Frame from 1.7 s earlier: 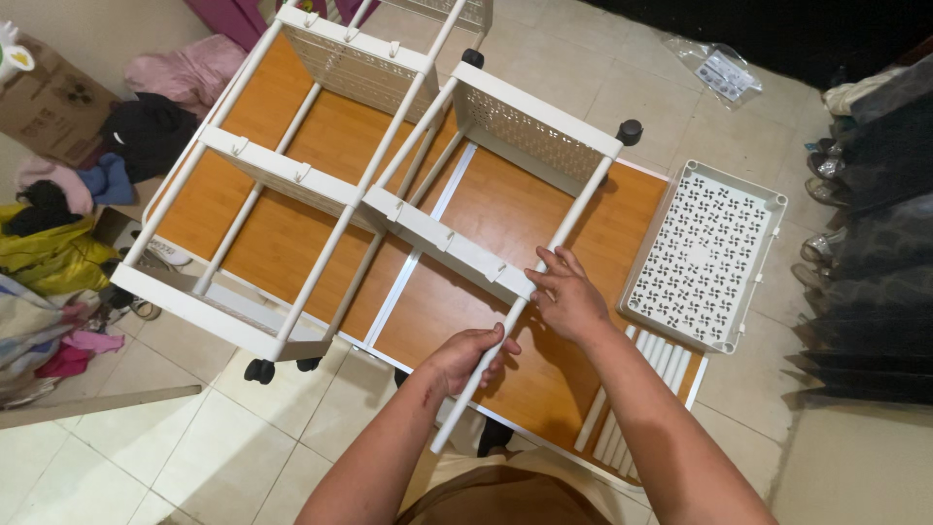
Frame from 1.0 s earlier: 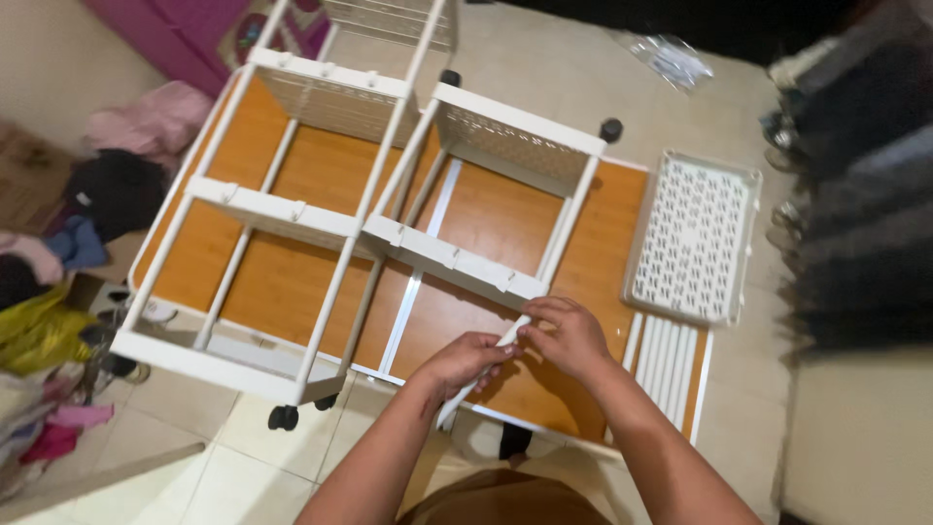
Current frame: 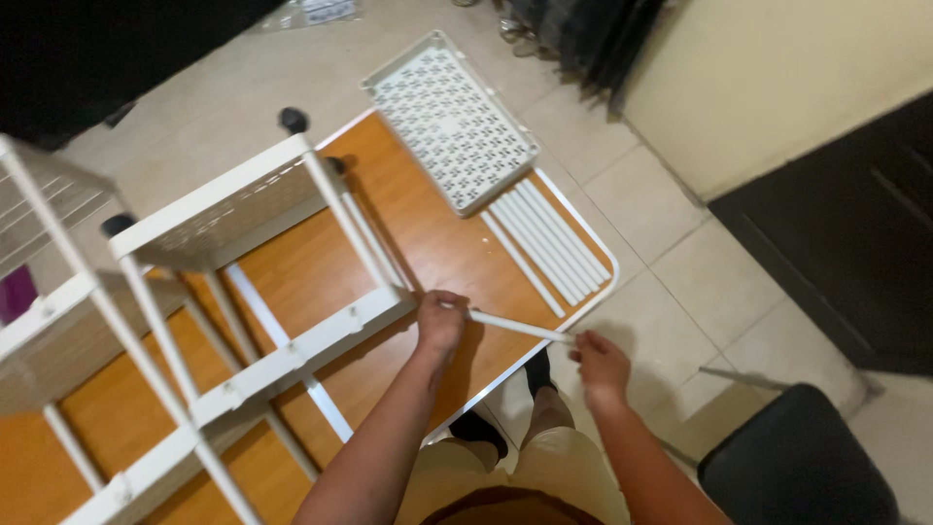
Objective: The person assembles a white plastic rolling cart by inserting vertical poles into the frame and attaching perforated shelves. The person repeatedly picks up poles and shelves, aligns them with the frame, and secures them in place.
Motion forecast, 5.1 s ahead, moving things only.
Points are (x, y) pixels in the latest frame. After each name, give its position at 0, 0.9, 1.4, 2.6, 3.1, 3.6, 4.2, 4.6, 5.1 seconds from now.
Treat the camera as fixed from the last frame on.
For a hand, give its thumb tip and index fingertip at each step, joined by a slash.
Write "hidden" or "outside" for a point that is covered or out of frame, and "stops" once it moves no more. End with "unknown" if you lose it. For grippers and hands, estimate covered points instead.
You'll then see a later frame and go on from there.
white plastic pole: (518, 327) (532, 279) (534, 273) (532, 266) (531, 260) (532, 254) (524, 249) stops
two-shelf white cart frame: (262, 277) (262, 277) (262, 277) (262, 277) (262, 277) (262, 277) (286, 270) (309, 255) (331, 256)
left hand: (466, 300)/(458, 294) (503, 244)/(489, 231) (510, 242)/(493, 230) (516, 239)/(496, 232) (515, 234)/(496, 232) (519, 235)/(497, 234) (335, 331)/(312, 316) (303, 372)/(285, 349) (338, 362)/(312, 337)
right hand: (581, 339)/(582, 334) (584, 322)/(585, 326) (585, 314)/(582, 321) (604, 249)/(610, 235) (599, 247)/(596, 240) (598, 239)/(599, 231) (406, 305)/(392, 255) (404, 302)/(381, 281) (427, 299)/(401, 272)

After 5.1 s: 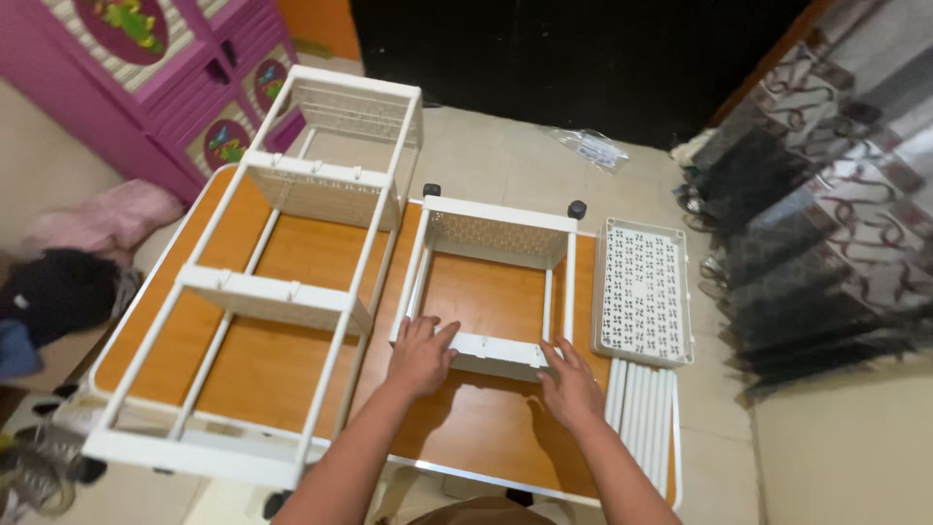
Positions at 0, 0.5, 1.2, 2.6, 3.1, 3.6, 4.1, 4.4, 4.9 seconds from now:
left hand: (452, 354)/(454, 324) (459, 371)/(444, 339) (413, 312)/(410, 330) (413, 304)/(419, 324) (420, 302)/(416, 325) (415, 296)/(415, 321) (424, 305)/(415, 321) (418, 294)/(413, 318) (415, 297)/(411, 324)
right hand: (541, 377)/(542, 344) (540, 378)/(551, 352) (498, 368)/(515, 362) (494, 376)/(513, 358) stops

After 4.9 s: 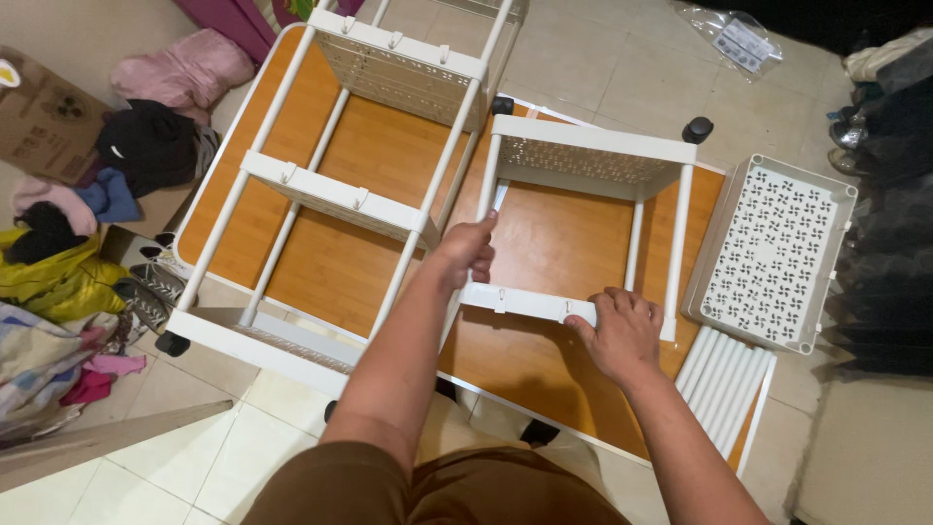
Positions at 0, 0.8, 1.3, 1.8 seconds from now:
left hand: (492, 210)/(483, 240) (496, 219)/(486, 231) (486, 200)/(481, 228) (498, 197)/(492, 221)

